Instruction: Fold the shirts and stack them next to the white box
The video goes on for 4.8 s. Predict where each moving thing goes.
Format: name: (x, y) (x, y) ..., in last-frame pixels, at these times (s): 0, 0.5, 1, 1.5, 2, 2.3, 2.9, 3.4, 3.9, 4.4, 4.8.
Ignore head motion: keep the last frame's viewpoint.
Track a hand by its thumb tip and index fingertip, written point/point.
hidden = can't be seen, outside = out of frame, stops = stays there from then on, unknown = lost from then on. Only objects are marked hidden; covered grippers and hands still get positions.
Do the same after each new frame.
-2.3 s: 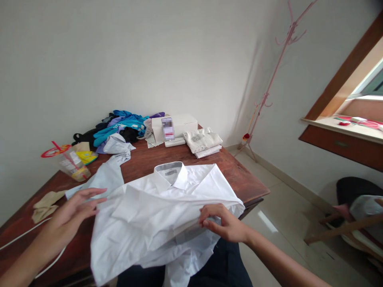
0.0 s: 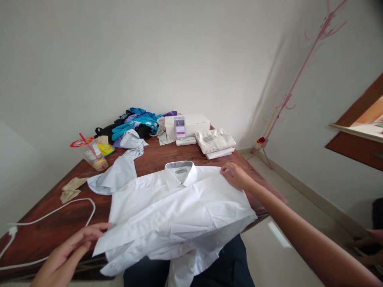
right hand: (222, 172)/(221, 173) (203, 193)/(196, 185) (199, 187)/(193, 182) (190, 200)/(185, 202) (191, 199)/(188, 201) (191, 198)/(187, 200) (189, 211)/(180, 199) (171, 208)/(173, 199) (174, 217)/(173, 202) (174, 189)/(174, 190) (174, 187)/(173, 188)

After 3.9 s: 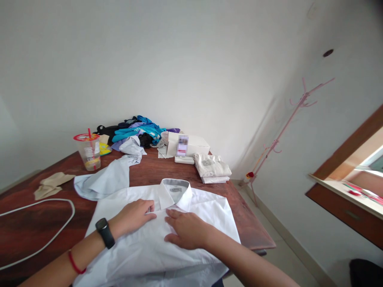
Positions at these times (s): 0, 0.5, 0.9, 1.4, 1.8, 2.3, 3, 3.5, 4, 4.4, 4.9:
white collared dress shirt: (162, 243) (163, 243) (162, 244) (160, 242) (162, 242) (164, 242) (164, 239) (165, 241) (167, 239) (160, 226) (158, 220)
left hand: (156, 213)/(152, 215) (155, 208)/(150, 213) (157, 201)/(152, 206) (135, 220)/(127, 219) (131, 216)/(122, 218) (127, 209)/(113, 221) (153, 216)/(156, 197) (143, 190)/(140, 179) (141, 187)/(133, 192) (126, 167)/(116, 167) (139, 181)/(138, 174)
right hand: (165, 240)/(165, 222) (168, 208)/(167, 209) (168, 205)/(167, 206) (185, 210)/(183, 209) (206, 200)/(207, 200) (214, 195)/(214, 199) (199, 217)/(196, 201) (220, 198)/(221, 191) (219, 198)/(220, 197) (212, 176)/(211, 176) (192, 175)/(191, 165)

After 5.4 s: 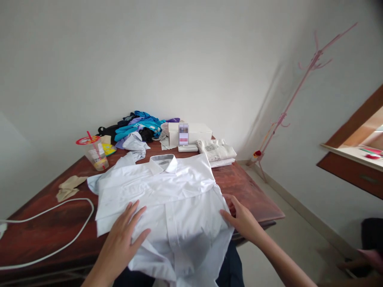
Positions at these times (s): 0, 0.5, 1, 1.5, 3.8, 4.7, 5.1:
white collared dress shirt: (168, 209) (169, 216) (168, 217) (169, 218) (165, 218) (155, 213) (152, 217)
left hand: (146, 230)/(146, 209) (143, 231)/(142, 214) (134, 257)/(146, 258) (97, 280)/outside (182, 175)/(188, 176) (173, 169)/(175, 169) (169, 166)/(170, 168)
right hand: (221, 211)/(221, 198) (236, 208)/(233, 203) (229, 222)/(225, 209) (236, 215)/(229, 207) unknown

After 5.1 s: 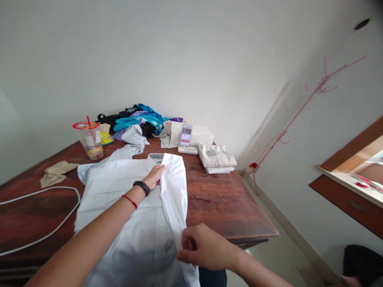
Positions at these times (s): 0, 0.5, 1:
white collared dress shirt: (144, 217) (141, 220) (141, 224)
right hand: (178, 259)/(185, 256) (186, 274)/(190, 271) (167, 272)/(167, 270)

